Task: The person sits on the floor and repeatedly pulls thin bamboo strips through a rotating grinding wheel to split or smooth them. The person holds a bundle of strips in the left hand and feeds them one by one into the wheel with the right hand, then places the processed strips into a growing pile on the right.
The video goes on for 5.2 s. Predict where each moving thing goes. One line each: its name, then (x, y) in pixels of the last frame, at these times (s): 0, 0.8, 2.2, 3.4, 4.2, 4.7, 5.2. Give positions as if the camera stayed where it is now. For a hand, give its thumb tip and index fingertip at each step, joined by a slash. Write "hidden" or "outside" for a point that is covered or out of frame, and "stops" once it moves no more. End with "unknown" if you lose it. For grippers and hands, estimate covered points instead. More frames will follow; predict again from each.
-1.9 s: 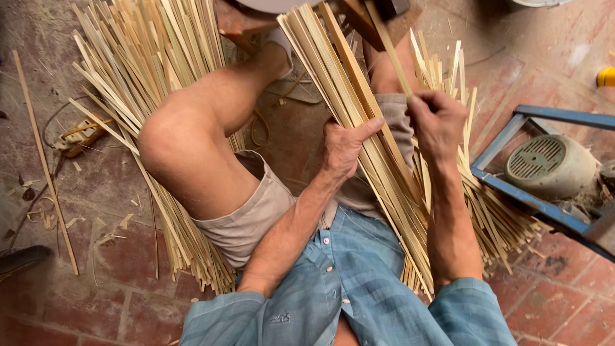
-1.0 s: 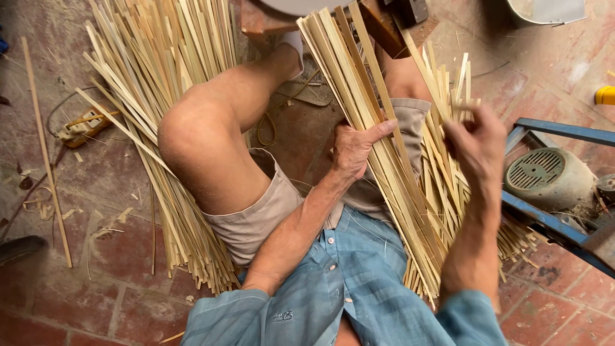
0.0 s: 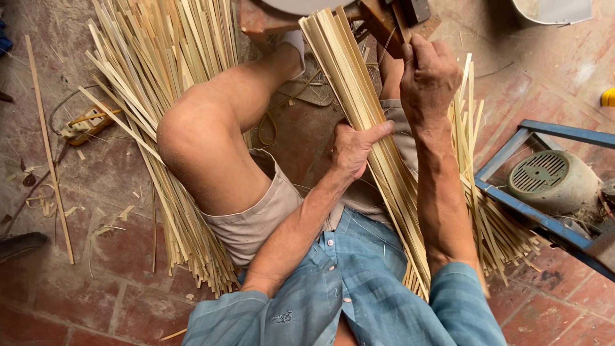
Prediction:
thin bamboo strip: hidden hidden hidden (439, 145) (434, 119) hidden hidden
thin bamboo strip: hidden hidden hidden hidden (392, 126) (435, 145) (413, 66)
right hand: (409, 43)/(413, 41) (427, 139)/(425, 134) (433, 144)/(440, 130) (426, 146)/(429, 132) (431, 113)/(431, 119) (427, 146)/(431, 134) (411, 61)/(412, 60)

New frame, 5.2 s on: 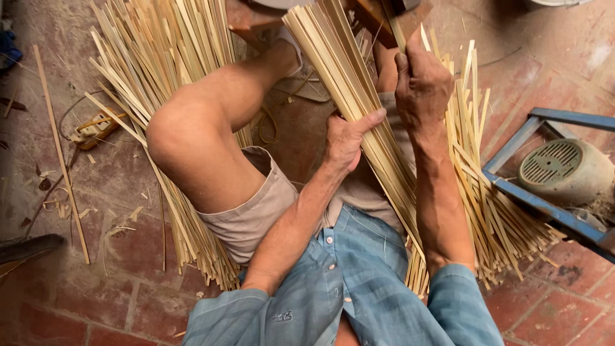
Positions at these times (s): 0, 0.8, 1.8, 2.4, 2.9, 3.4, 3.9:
thin bamboo strip: hidden (434, 137) (468, 150) hidden hidden hidden hidden
thin bamboo strip: hidden hidden hidden hidden hidden (445, 153) (422, 87)
right hand: (403, 52)/(405, 51) (430, 131)/(432, 124) (450, 139)/(470, 129) (422, 90)/(424, 88) (440, 115)/(439, 116) (430, 136)/(437, 125) (398, 44)/(404, 53)

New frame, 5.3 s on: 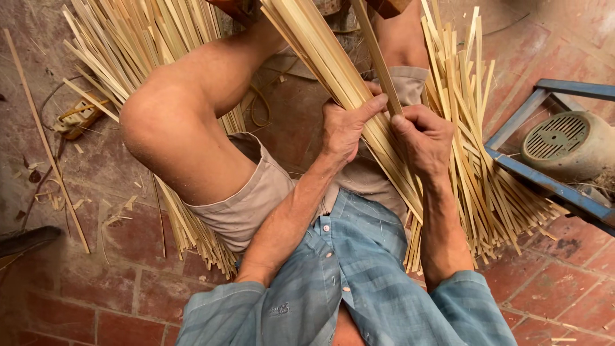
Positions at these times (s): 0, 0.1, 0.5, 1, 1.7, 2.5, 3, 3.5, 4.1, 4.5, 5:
thin bamboo strip: (398, 117) (396, 114) (456, 137) (427, 67) hidden hidden hidden hidden hidden hidden hidden
thin bamboo strip: hidden hidden (378, 108) (379, 102) (400, 111) (445, 143) (434, 83) (465, 152) hidden hidden hidden
thin bamboo strip: hidden hidden hidden hidden hidden (374, 101) (377, 100) (382, 104) (446, 133) (402, 36) hidden
right hand: (397, 114)/(397, 114) (393, 113)/(392, 115) (445, 117)/(453, 104) (408, 37)/(409, 19) (407, 121)/(408, 108) (433, 116)/(424, 117) (406, 21)/(397, 24) (449, 107)/(455, 103) (430, 92)/(429, 80) (399, 15)/(394, 27) (403, 124)/(406, 108)

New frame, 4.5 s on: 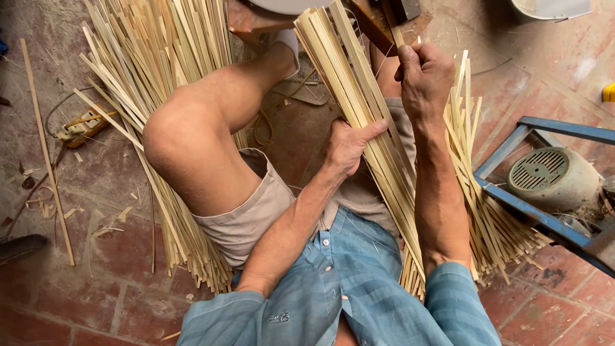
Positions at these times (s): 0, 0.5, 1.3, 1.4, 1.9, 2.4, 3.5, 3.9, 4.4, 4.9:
thin bamboo strip: hidden (405, 136) (414, 87) (430, 127) hidden hidden hidden hidden hidden hidden
thin bamboo strip: hidden hidden hidden hidden (422, 146) (420, 104) hidden hidden hidden hidden
thin bamboo strip: hidden hidden hidden hidden hidden hidden (440, 151) (419, 94) hidden hidden
thin bamboo strip: hidden hidden hidden hidden hidden hidden (386, 131) (388, 127) (412, 142) (413, 68)
right hand: (407, 49)/(401, 59) (407, 146)/(410, 131) (399, 65)/(404, 70) (413, 93)/(417, 98) (418, 142)/(418, 139) (408, 73)/(412, 63) (424, 119)/(431, 105) (405, 68)/(412, 53) (413, 142)/(411, 134) (408, 45)/(404, 59)

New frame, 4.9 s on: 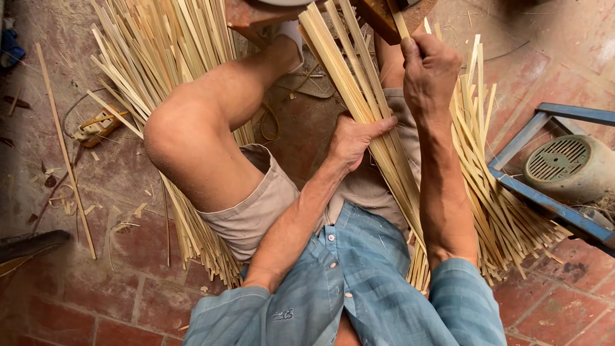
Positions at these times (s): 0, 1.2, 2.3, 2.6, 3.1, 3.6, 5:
thin bamboo strip: hidden hidden (436, 115) (420, 86) hidden hidden hidden
thin bamboo strip: hidden hidden hidden hidden (398, 143) (441, 165) hidden
left hand: (390, 119)/(388, 110) (388, 118)/(386, 112) (378, 101)/(377, 106) (392, 120)/(389, 109) (398, 114)/(395, 112) (388, 112)/(385, 111) (384, 112)/(385, 104)
right hand: (408, 34)/(404, 49) (401, 41)/(408, 58) (419, 77)/(424, 64) (401, 43)/(410, 58) (403, 153)/(405, 143) (427, 149)/(436, 136) (414, 129)/(419, 106)

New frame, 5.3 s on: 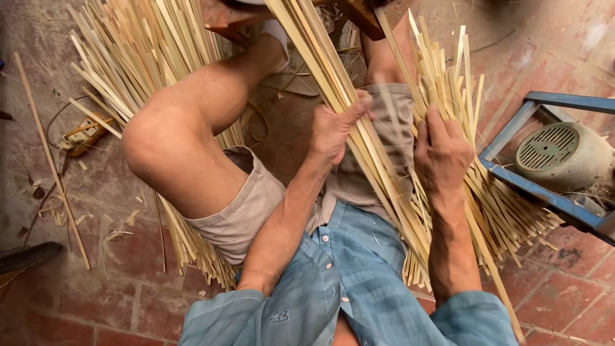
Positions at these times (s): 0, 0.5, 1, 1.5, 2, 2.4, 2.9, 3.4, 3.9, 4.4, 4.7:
bundle of bamboo strips: (357, 127) (363, 132) (367, 138) (366, 137) (369, 138) (369, 135) (373, 132) (361, 126) (365, 135) stops
thin bamboo strip: (444, 159) (405, 71) hidden hidden hidden hidden hidden hidden hidden hidden hidden
thin bamboo strip: hidden hidden (438, 158) (445, 141) (427, 105) (413, 81) hidden hidden hidden hidden hidden
thin bamboo strip: hidden hidden hidden hidden hidden hidden hidden (404, 109) (442, 150) (418, 94) (416, 83)
left hand: (365, 102)/(366, 97) (375, 113)/(372, 108) (378, 113)/(373, 112) (377, 115)/(373, 115) (381, 116)/(378, 113) (381, 115)/(378, 113) (381, 114)/(378, 112) (366, 102)/(370, 108) (368, 108)/(372, 105) (375, 115)/(372, 110) (373, 113)/(371, 108)
right hand: (423, 120)/(432, 101) (392, 50)/(397, 47) (440, 154)/(433, 152) (426, 111)/(433, 100) (402, 65)/(409, 68) (388, 33)/(399, 42) (420, 139)/(424, 128) (403, 114)/(405, 93) (421, 108)/(426, 91) (392, 41)/(396, 43) (387, 28)/(397, 51)

